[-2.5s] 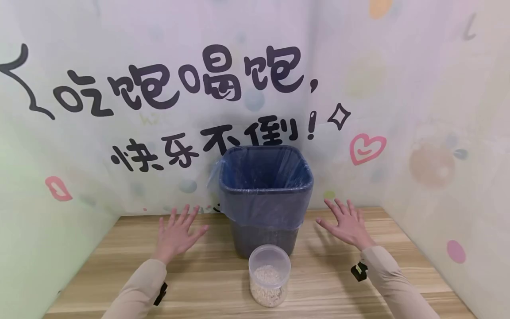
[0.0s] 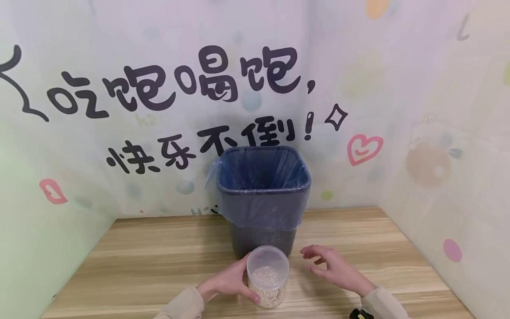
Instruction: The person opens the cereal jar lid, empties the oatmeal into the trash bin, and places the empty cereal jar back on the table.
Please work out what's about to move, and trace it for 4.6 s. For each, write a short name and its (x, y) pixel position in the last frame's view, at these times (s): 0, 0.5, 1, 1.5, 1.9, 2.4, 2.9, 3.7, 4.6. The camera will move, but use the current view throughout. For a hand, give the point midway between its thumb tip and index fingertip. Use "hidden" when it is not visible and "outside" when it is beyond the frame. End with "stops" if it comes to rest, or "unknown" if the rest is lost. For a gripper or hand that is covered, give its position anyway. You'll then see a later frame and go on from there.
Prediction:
clear plastic oatmeal jar: (268, 281) (269, 283) (268, 284) (262, 276) (258, 270) (255, 270) (252, 271) (253, 271) (249, 281)
left hand: (262, 275) (265, 276) (263, 278) (257, 272) (253, 268) (256, 267) (256, 269) (261, 270) (256, 279)
right hand: (303, 260) (303, 262) (300, 257) (292, 250) (272, 245) (258, 254) (258, 256) (262, 264) (264, 282)

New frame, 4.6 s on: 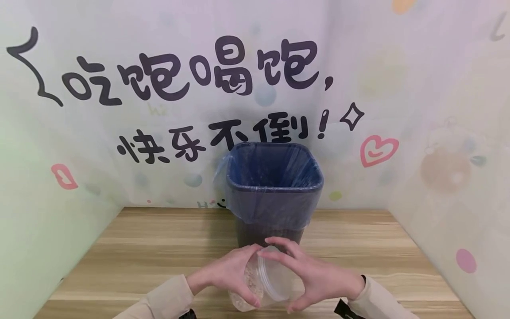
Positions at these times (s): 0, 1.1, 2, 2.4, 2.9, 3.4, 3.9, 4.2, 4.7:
clear plastic oatmeal jar: (257, 279) (256, 280) (258, 286) (255, 287) (250, 285) (246, 286) stops
round translucent jar lid: (277, 273) (276, 273) (281, 280) (287, 282) (308, 278) (324, 263) (325, 257) (326, 257) (329, 257)
left hand: (264, 277) (261, 279) (265, 286) (261, 287) (254, 282) (249, 285) stops
right hand: (273, 281) (266, 270) (274, 288) (280, 291) (301, 283) (317, 265) (320, 260) (320, 260) (318, 229)

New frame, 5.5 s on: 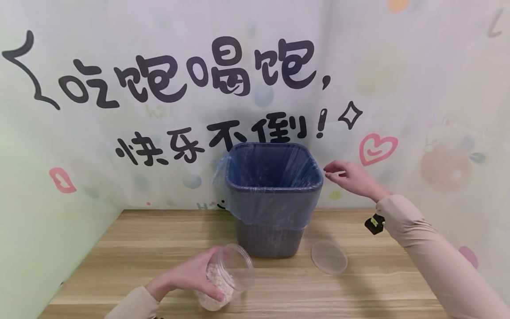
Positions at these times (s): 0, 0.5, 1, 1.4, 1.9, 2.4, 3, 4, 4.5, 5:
clear plastic oatmeal jar: (225, 277) (214, 272) (211, 271) (209, 268) (205, 264) (201, 254) (198, 236) (193, 196) (197, 185) (200, 174)
left hand: (226, 271) (217, 268) (213, 267) (210, 265) (205, 261) (201, 251) (197, 234) (193, 193) (196, 182) (199, 173)
right hand: (325, 174) (319, 163) (311, 163) (311, 165) stops

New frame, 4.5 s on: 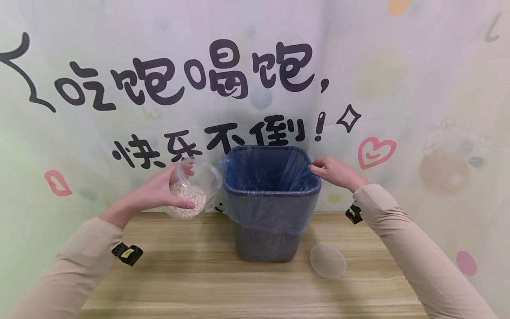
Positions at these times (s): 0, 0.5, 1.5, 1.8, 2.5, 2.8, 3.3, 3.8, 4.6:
clear plastic oatmeal jar: (194, 189) (197, 177) (206, 160) (209, 155) (213, 150) (213, 150) (216, 150) (218, 148) (221, 149)
left hand: (193, 185) (196, 176) (208, 157) (213, 153) (220, 152) (222, 151) (224, 149) (227, 148) (229, 148)

